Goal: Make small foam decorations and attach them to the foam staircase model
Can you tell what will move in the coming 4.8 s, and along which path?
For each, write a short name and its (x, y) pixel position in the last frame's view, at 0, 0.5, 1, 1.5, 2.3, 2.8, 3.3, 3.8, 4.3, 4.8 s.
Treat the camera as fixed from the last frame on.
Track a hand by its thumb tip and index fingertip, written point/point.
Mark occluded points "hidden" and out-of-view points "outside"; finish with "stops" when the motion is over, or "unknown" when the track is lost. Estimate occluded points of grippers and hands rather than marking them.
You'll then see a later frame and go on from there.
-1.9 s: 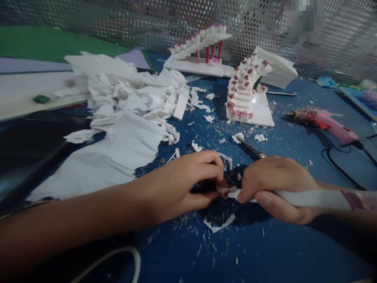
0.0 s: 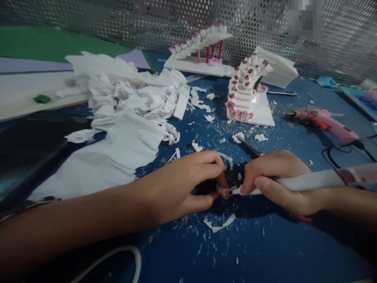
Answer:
white marker with maroon band: (306, 182) (305, 183) (305, 179) (302, 186) (302, 191) (302, 192) (303, 190) stops
left hand: (215, 191)/(225, 195) (220, 198)/(224, 186) (215, 194)/(228, 194) (219, 199)/(224, 197) (221, 195)/(225, 198) (219, 193)/(227, 198) (221, 194)/(227, 197) (221, 195)/(227, 198) (221, 194)/(226, 197) (222, 198)/(225, 198)
right hand: (251, 179)/(248, 198) (247, 180)/(249, 196) (250, 181)/(254, 200) (244, 190)/(244, 203) (244, 195)/(244, 208) (245, 200)/(244, 213) (245, 197)/(245, 209) (244, 196)/(245, 207) (244, 194)/(244, 207) (244, 191)/(245, 204)

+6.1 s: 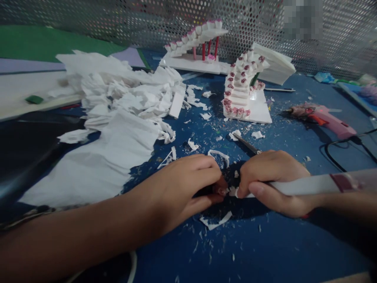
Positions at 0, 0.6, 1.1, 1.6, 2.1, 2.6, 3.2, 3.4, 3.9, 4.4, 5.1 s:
white marker with maroon band: (304, 186) (306, 184) (307, 187) (307, 189) (304, 196) (306, 193) (309, 194) (311, 182) (302, 186) (301, 186) (305, 186)
left hand: (218, 193)/(221, 197) (219, 192)/(221, 194) (220, 192)/(221, 194) (220, 193)/(221, 193) (220, 192)/(221, 192) (221, 192)/(221, 194) (218, 191)/(222, 193) (217, 187)/(229, 187) (220, 196)/(226, 184) (217, 192)/(220, 190) (219, 191)/(223, 191)
right hand: (244, 185)/(246, 201) (247, 185)/(246, 204) (248, 184)/(245, 202) (249, 186)/(249, 201) (245, 193)/(244, 207) (247, 191)/(246, 206) (248, 187)/(248, 204) (256, 181)/(253, 199) (241, 185)/(242, 200) (241, 183)/(242, 198) (247, 181)/(246, 200)

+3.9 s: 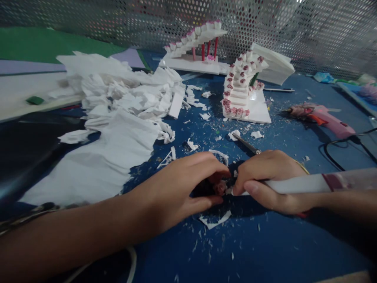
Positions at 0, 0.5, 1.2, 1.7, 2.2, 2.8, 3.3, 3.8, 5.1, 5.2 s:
white marker with maroon band: (300, 185) (299, 185) (303, 185) (300, 190) (305, 190) (304, 196) (305, 197) (299, 187) (301, 193) (299, 195)
left hand: (219, 195)/(225, 183) (216, 191)/(220, 189) (218, 190)/(222, 190) (217, 188)/(221, 189) (217, 189)/(221, 188) (218, 188)/(221, 188) (218, 188)/(220, 189) (217, 188)/(220, 188) (215, 189)/(220, 189) (213, 191)/(218, 190)
right hand: (240, 184)/(241, 200) (240, 182)/(241, 198) (245, 180)/(245, 199) (242, 189)/(242, 203) (246, 190)/(241, 202) (246, 188)/(242, 201) (247, 191)/(244, 203) (240, 185)/(237, 199) (243, 190)/(239, 202) (242, 190)/(239, 202)

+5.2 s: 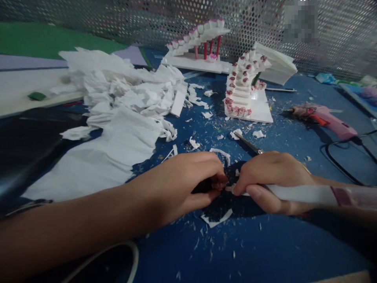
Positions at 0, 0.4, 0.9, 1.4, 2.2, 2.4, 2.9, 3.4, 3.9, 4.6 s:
white marker with maroon band: (303, 194) (307, 198) (306, 200) (308, 199) (305, 205) (307, 201) (303, 206) (305, 206) (304, 206) (307, 204)
right hand: (245, 189)/(241, 201) (249, 191)/(243, 201) (249, 195)/(242, 204) (252, 193)/(245, 205) (248, 198)/(249, 209) (249, 191)/(248, 205) (244, 197)/(246, 210) (245, 191)/(246, 205) (244, 195)/(244, 206) (248, 195)/(249, 206)

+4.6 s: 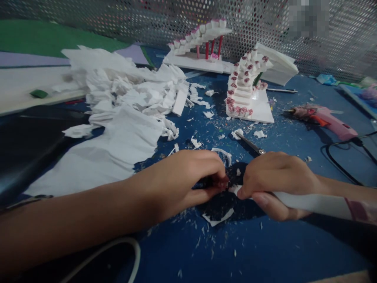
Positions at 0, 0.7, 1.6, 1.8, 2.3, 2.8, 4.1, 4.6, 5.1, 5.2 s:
white marker with maroon band: (309, 203) (317, 185) (306, 183) (307, 183) (306, 181) (306, 180) (306, 180) (306, 182) (305, 180) (305, 175)
left hand: (221, 188)/(222, 188) (214, 174)/(228, 181) (217, 181)/(222, 183) (217, 181)/(219, 183) (216, 182)/(220, 182) (218, 181)/(220, 181) (217, 177)/(224, 184) stops
right hand: (249, 194)/(251, 205) (259, 178)/(254, 195) (248, 179)/(244, 191) (251, 179)/(247, 192) (251, 177)/(245, 191) (250, 175)/(245, 189) (250, 176)/(244, 188) (248, 178)/(241, 189) (249, 178)/(244, 191) (249, 173)/(244, 186)

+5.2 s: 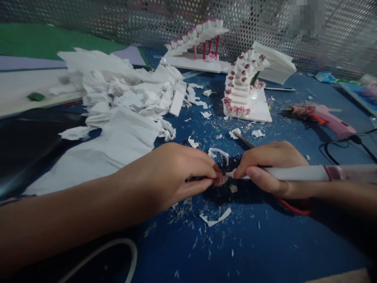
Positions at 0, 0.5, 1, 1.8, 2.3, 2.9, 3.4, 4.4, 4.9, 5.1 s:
white marker with maroon band: (300, 174) (299, 178) (300, 178) (303, 185) (302, 183) (300, 182) (302, 177) (298, 181) (303, 181) (302, 185)
left hand: (213, 178)/(220, 187) (215, 179)/(221, 184) (217, 184)/(216, 183) (215, 183)/(214, 182) (213, 184)/(215, 183) (212, 179)/(223, 186) (215, 178)/(222, 185) (218, 184)/(219, 183) (215, 182)/(220, 185) (215, 181)/(220, 184)
right hand: (246, 172)/(241, 186) (245, 178)/(242, 191) (245, 174)/(243, 190) (247, 180)/(242, 191) (244, 179)/(242, 192) (242, 186)/(238, 196) (243, 177)/(242, 190) (240, 183)/(239, 195) (245, 178)/(242, 191) (245, 183)/(243, 193)

